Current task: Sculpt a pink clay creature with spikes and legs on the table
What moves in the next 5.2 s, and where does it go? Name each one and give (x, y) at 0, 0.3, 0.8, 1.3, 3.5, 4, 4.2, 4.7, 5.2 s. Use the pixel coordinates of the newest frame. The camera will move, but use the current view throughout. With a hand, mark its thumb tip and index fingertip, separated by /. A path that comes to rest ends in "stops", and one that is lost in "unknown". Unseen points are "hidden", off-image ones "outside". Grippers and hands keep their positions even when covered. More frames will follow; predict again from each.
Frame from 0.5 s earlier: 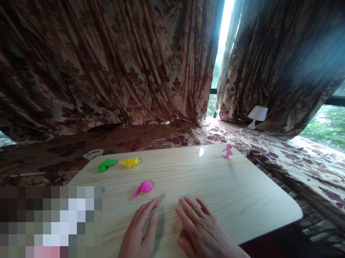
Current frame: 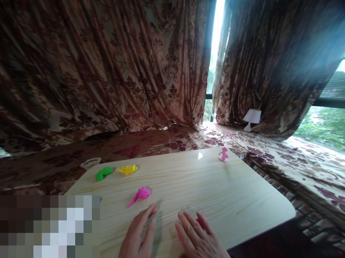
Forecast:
thick pink clay roll: (198, 224) (189, 219) (175, 210) (201, 224) (186, 213) (184, 215) (185, 213) (191, 206) hidden
right hand: (181, 250)/(174, 226) (167, 204)/(173, 185) (168, 209)/(172, 189) outside/(172, 232) (199, 217)/(194, 203) (196, 221)/(194, 211) (197, 216)/(193, 203) (239, 166)/(233, 161) (225, 153)/(223, 149)

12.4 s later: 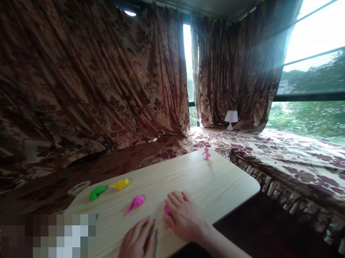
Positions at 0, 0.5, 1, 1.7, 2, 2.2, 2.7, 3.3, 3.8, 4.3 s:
thick pink clay roll: (168, 209) (168, 219) (178, 204) hidden hidden hidden hidden hidden hidden hidden
right hand: (167, 219)/(166, 202) (174, 242)/(167, 218) (210, 153)/(210, 150) (208, 155)/(208, 153) (208, 155)/(209, 154) (208, 154)/(208, 152) (209, 155)/(209, 153) stops

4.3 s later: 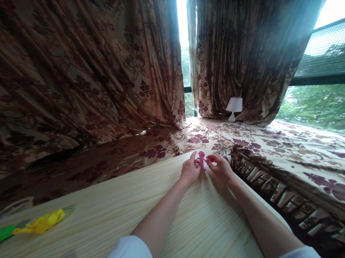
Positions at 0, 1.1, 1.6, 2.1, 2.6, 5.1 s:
small pink clay figure: (201, 161) (201, 165) (200, 165) (202, 164) (202, 162) (198, 171)
left hand: (201, 166)/(198, 151) (202, 167)/(197, 152) (200, 168)/(198, 153) (199, 163)/(197, 156) (199, 172)/(204, 168) unknown
right hand: (207, 161)/(206, 159) (201, 163)/(202, 161) (200, 162)/(200, 159) (201, 162)/(201, 160) (200, 161)/(200, 158) (203, 188)/(201, 180)

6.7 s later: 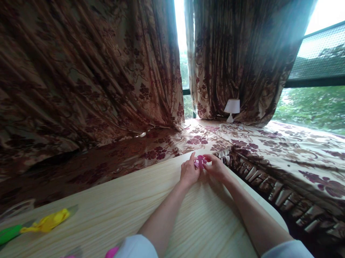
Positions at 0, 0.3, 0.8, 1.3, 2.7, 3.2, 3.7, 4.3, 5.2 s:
thick pink clay roll: (112, 253) (112, 253) (112, 253) (112, 253) (112, 253) (112, 253) (112, 253) (112, 253) outside
left hand: (200, 164)/(195, 151) (201, 165)/(195, 151) (201, 164)/(194, 152) (200, 165)/(195, 152) (201, 164)/(198, 159) unknown

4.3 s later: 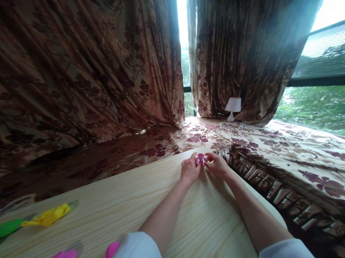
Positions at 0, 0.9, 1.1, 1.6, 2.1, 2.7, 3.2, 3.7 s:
thick pink clay roll: (112, 249) outside outside outside outside outside outside outside
left hand: (201, 162)/(198, 153) outside outside outside outside unknown
right hand: (205, 159)/(205, 155) outside outside outside unknown

